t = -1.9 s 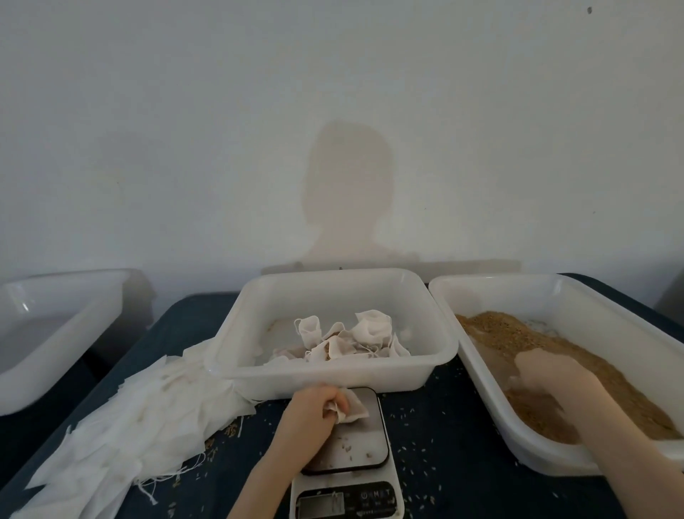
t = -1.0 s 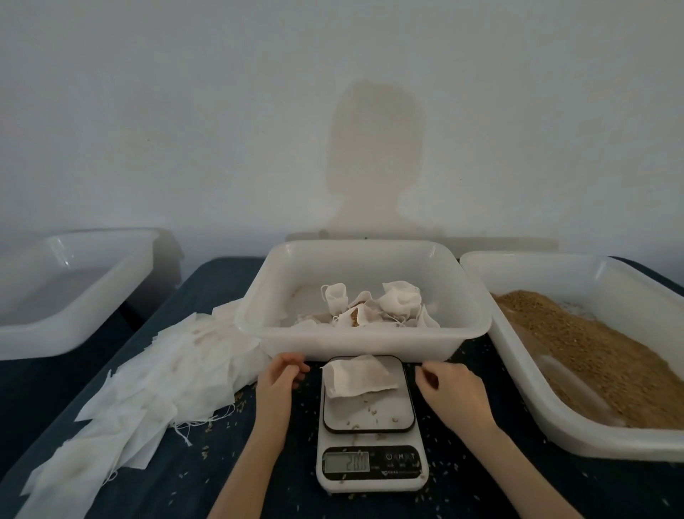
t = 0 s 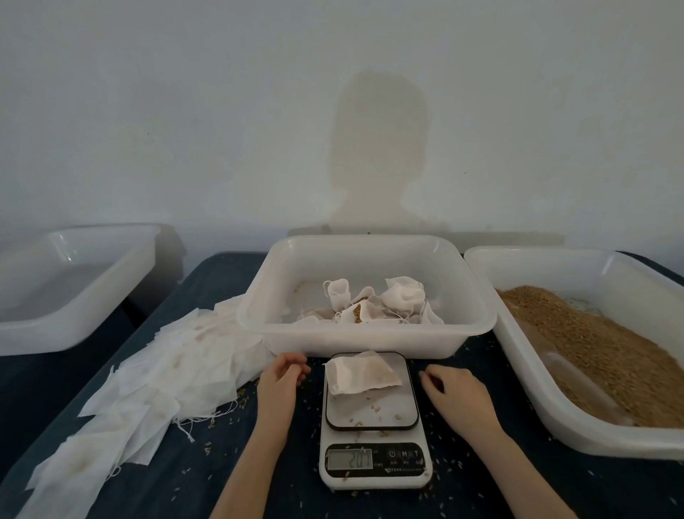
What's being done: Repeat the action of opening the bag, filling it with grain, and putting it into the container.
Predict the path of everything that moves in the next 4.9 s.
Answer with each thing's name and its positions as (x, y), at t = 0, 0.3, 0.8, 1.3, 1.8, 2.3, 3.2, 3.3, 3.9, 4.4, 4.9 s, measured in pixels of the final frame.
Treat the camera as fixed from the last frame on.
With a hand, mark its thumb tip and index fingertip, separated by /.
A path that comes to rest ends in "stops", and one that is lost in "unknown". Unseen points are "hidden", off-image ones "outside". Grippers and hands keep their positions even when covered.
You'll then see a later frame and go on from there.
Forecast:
white drawstring bag: (362, 373) (362, 373) (349, 376) (388, 295) (403, 288) stops
white drawstring bag: hidden hidden hidden hidden hidden hidden (235, 352) (235, 351) (337, 356) (375, 386) (374, 392)
left hand: (296, 368)/(307, 362) (297, 368)/(307, 363) (299, 370)/(309, 365) (301, 370)/(311, 364) (305, 370)/(314, 366) (222, 374)/(226, 352) (253, 364)/(253, 365) (253, 364)/(253, 363) (325, 336)/(333, 320) (359, 385)/(362, 374) (362, 355)/(374, 358)
right hand: (419, 372)/(429, 395) (399, 358)/(404, 375) (340, 359)/(328, 353) (385, 266)/(373, 265) (391, 304)/(371, 311) (354, 323)/(336, 330) (328, 361)/(312, 367) (331, 360)/(316, 366) (346, 338)/(348, 348) (373, 352)/(372, 364) (386, 356)/(369, 376)

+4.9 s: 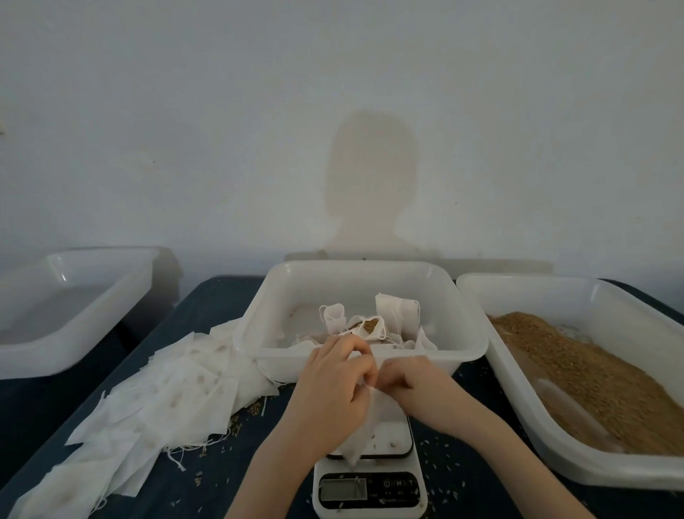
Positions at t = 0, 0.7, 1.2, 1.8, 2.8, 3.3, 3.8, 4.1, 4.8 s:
clear plastic scoop: (560, 403) (560, 403) (551, 383) (541, 361) (540, 325) (569, 340) (534, 332) (537, 323) (487, 296)
white drawstring bag: (369, 419) (394, 417) (414, 375) (447, 387) (448, 398) (453, 404) (446, 403) (438, 401) (396, 366)
left hand: (357, 381)/(369, 384) (400, 382)/(412, 392) (419, 391)/(418, 363) (451, 398)/(452, 394) (448, 409)/(453, 403) (452, 419)/(464, 406) (446, 414)/(452, 405) (444, 404)/(442, 379) (393, 382)/(401, 372)
right hand: (381, 383)/(364, 402) (401, 407)/(416, 426) (434, 361)/(432, 380) (563, 372)/(587, 385) (561, 335)/(564, 345) (603, 350)/(606, 357) (549, 340)/(557, 357) (546, 328)/(556, 349) (519, 326)/(512, 308)

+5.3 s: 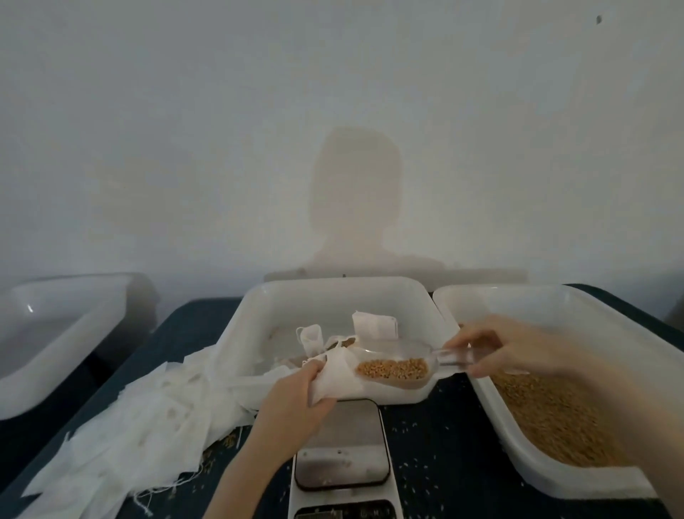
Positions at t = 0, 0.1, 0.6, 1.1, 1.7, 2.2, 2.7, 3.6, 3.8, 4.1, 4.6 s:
clear plastic scoop: (406, 364) (406, 367) (401, 381) (392, 364) (391, 350) (468, 329) (511, 369) (503, 376) stops
white drawstring bag: (336, 378) (338, 379) (346, 395) (357, 396) (360, 394) (363, 416) (349, 419) (341, 422) stops
left hand: (334, 392)/(333, 362) (339, 391)/(336, 368) (368, 409)/(354, 365) (386, 408)/(364, 391) (380, 395)/(360, 373) (359, 399)/(372, 402) (333, 409)/(341, 406) (268, 414)/(280, 412) stops
right hand: (465, 374)/(440, 355) (464, 376)/(438, 357) (454, 380)/(428, 365) (426, 321)/(396, 311) (447, 303)/(397, 297) (524, 348)/(510, 335) (525, 372)/(553, 397) (406, 414)/(413, 436) (405, 417)/(409, 434) (405, 417)/(409, 434) (390, 415)/(385, 422)

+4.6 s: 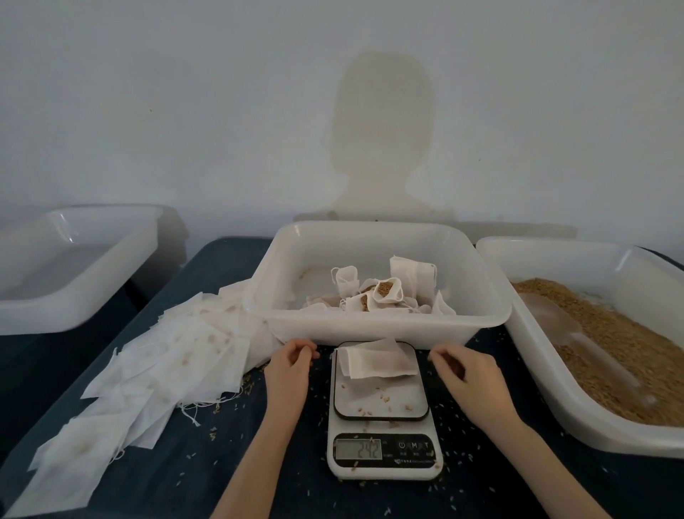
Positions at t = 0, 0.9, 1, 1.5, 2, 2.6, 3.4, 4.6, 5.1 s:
white drawstring bag: (376, 361) (406, 281) (419, 273) (409, 289) stops
white drawstring bag: hidden hidden hidden hidden (227, 347) (232, 347) (295, 340) (355, 314) (378, 358)
left hand: (306, 348)/(317, 349) (310, 348)/(320, 349) (310, 348)/(320, 349) (278, 349)/(280, 340) (231, 350)/(232, 354) (229, 348)/(241, 348) (263, 334)/(251, 317) (371, 327)/(370, 336) (372, 336)/(369, 330)
right hand: (429, 358)/(425, 363) (413, 250)/(406, 248) (420, 241)/(413, 243) (413, 287)/(411, 289) (367, 338)/(363, 348) (342, 362)/(339, 370) (313, 340)/(313, 350) (355, 319)/(353, 339) (388, 345)/(386, 343)

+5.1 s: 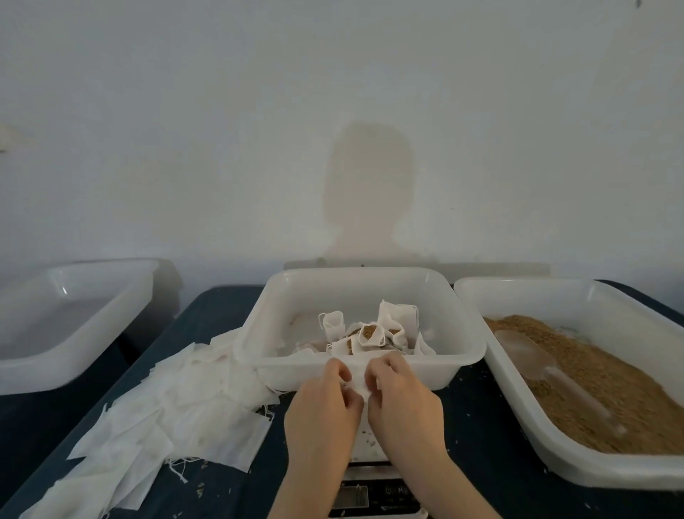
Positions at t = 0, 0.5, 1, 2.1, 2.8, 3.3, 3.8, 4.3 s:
clear plastic scoop: (540, 364) (540, 364) (540, 364) hidden (540, 342) (511, 334) (522, 333) (522, 332)
white drawstring bag: (360, 401) (381, 412) (398, 394) (427, 367) (431, 385) (448, 385) (429, 391) (418, 396)
left hand: (354, 379)/(350, 373) (382, 380)/(374, 369) (422, 407)/(408, 353) (439, 384)/(443, 359) (437, 412)/(438, 389) (437, 356)/(438, 356) (432, 407)/(440, 389) (396, 386)/(399, 375)
right hand: (370, 388)/(367, 385) (388, 398)/(383, 408) (400, 389)/(396, 394) (473, 333)/(468, 338) (580, 343)/(579, 344) (520, 342)/(528, 349) (541, 339)/(556, 358) (545, 344)/(548, 359)

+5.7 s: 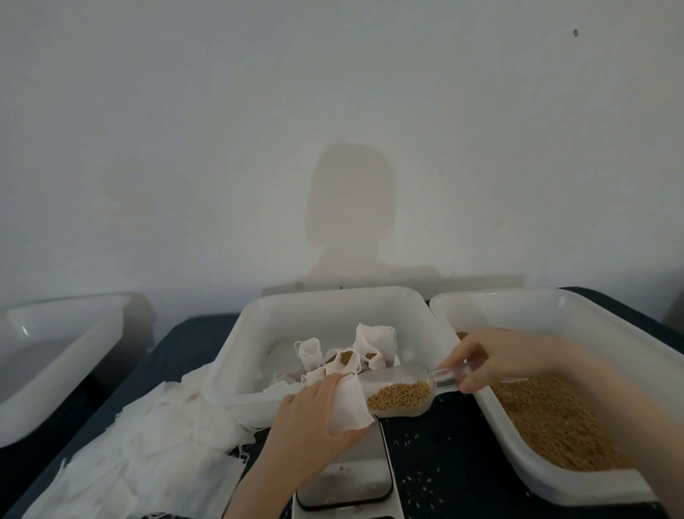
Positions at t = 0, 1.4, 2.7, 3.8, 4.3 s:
clear plastic scoop: (408, 388) (384, 370) hidden (516, 394) (516, 394)
white drawstring bag: (348, 405) (355, 408) (332, 434) stops
left hand: (371, 420)/(348, 370) (385, 413)/(358, 398) (324, 432)/(321, 406) (262, 434)/(271, 427) (264, 437)/(274, 430)
right hand: (453, 386)/(435, 382) (425, 315)/(393, 317) (456, 356)/(459, 366) (393, 432)/(390, 443) (392, 434)/(391, 445)

